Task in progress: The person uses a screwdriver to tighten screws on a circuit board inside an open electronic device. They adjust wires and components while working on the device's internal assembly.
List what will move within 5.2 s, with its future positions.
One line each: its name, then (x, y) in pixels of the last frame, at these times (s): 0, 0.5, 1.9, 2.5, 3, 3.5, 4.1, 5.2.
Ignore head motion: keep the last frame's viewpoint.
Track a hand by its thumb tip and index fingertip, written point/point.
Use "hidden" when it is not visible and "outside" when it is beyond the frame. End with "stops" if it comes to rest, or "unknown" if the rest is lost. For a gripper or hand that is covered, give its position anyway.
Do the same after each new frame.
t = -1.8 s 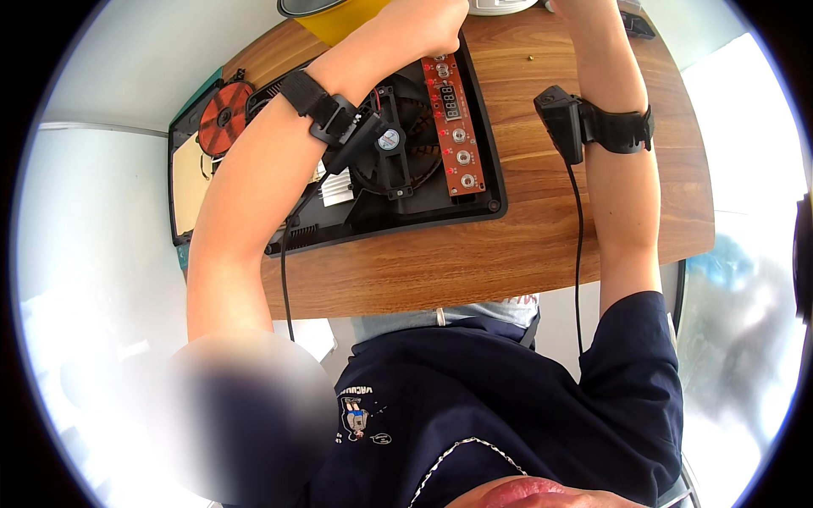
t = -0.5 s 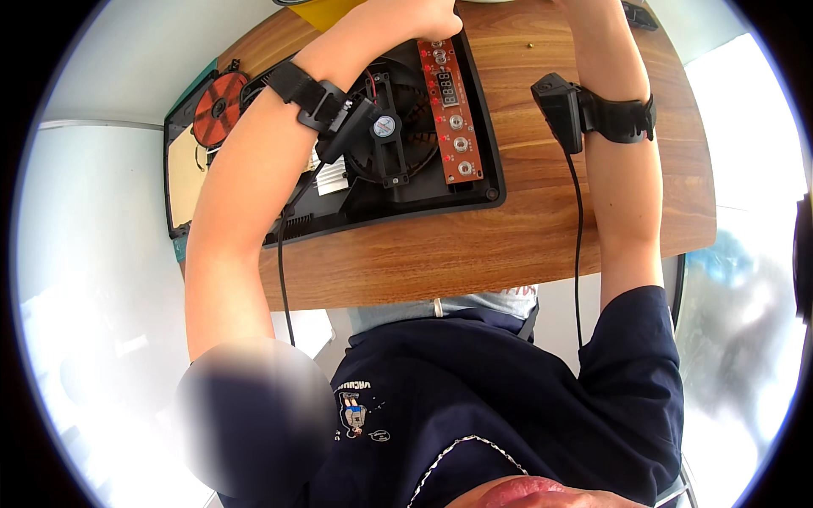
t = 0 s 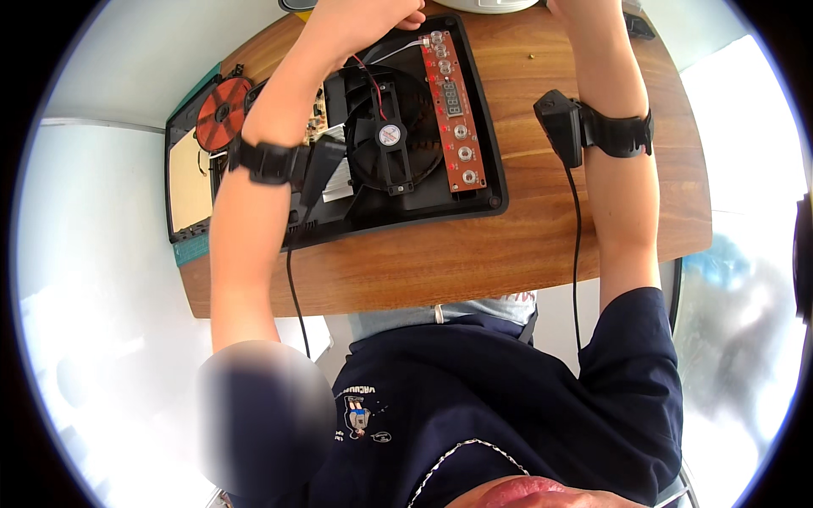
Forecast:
red and white flag-pattern screwdriver: hidden outside outside (416, 38) (426, 45) (426, 41) (427, 42) (476, 51)
left hand: outside/(402, 0) (392, 12)/outside (435, 73)/(430, 69) (437, 99)/(438, 92) (438, 97)/(437, 90) (419, 91)/(418, 82) (416, 157)/(426, 139) (465, 183)/(440, 156)

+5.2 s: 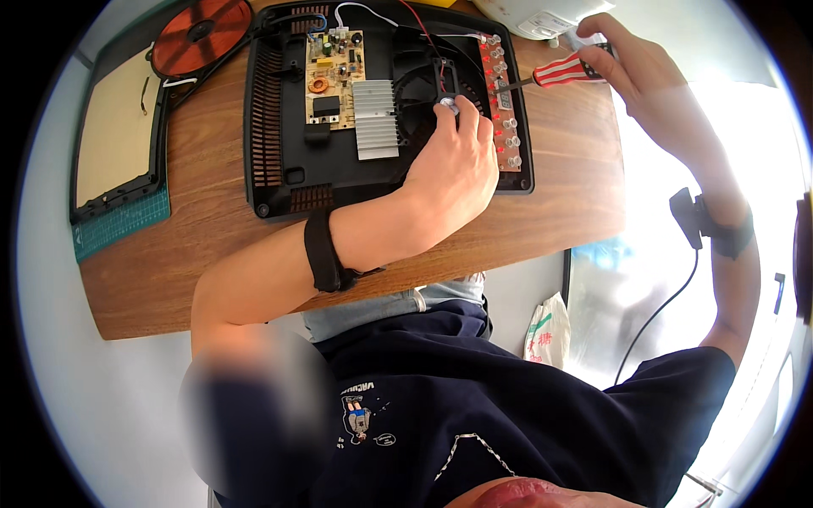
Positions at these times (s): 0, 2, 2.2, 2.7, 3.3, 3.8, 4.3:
red and white flag-pattern screwdriver: (561, 71) (563, 72) (564, 72) (574, 57) (565, 58) (549, 65) (543, 63)
right hand: (594, 68)/(579, 22) (596, 53)/(587, 27) (590, 54)/(584, 35) (622, 33)/(610, 19) (586, 77)/(562, 69) (569, 83)/(550, 75) (564, 80)/(543, 72)

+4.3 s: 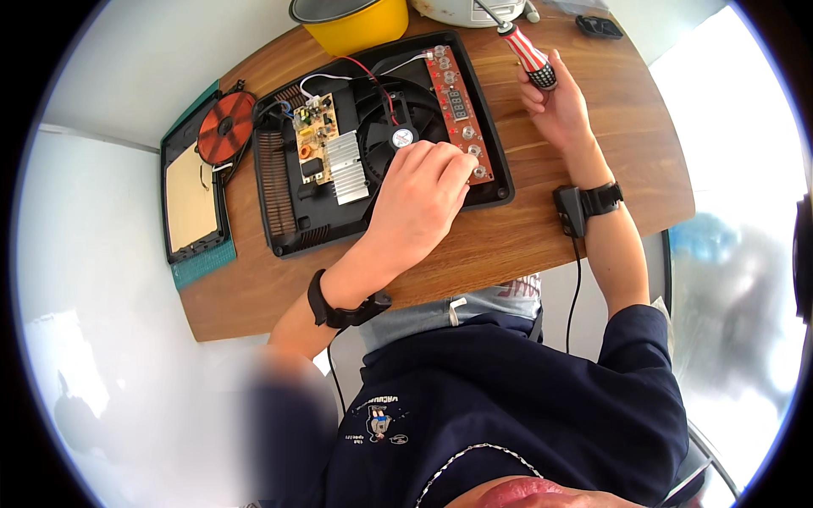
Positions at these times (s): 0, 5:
left hand: (461, 188)/(471, 168) (230, 87)/(233, 75)

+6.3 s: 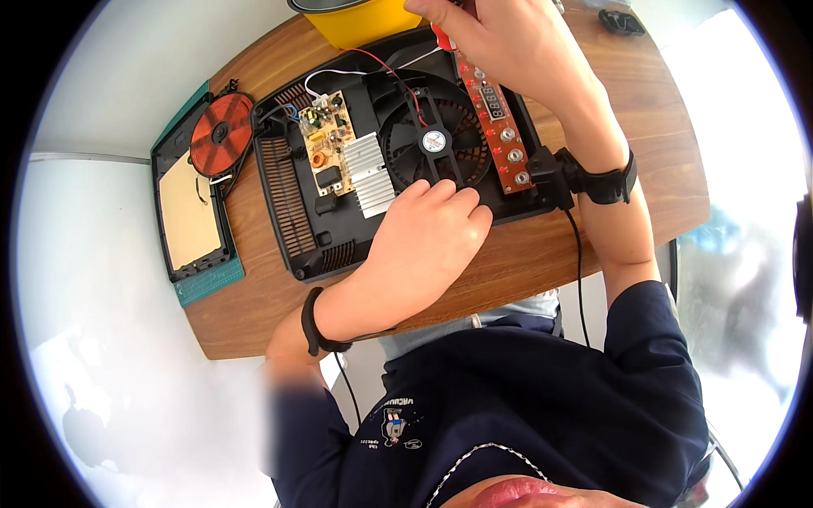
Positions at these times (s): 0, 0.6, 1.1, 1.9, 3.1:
red and white flag-pattern screwdriver: (443, 33) (455, 18) (558, 8) outside outside
left hand: (457, 236)/(461, 232) (471, 233)/(463, 233) (501, 175)/(490, 156) (524, 50)/(523, 50) (228, 111)/(204, 116)

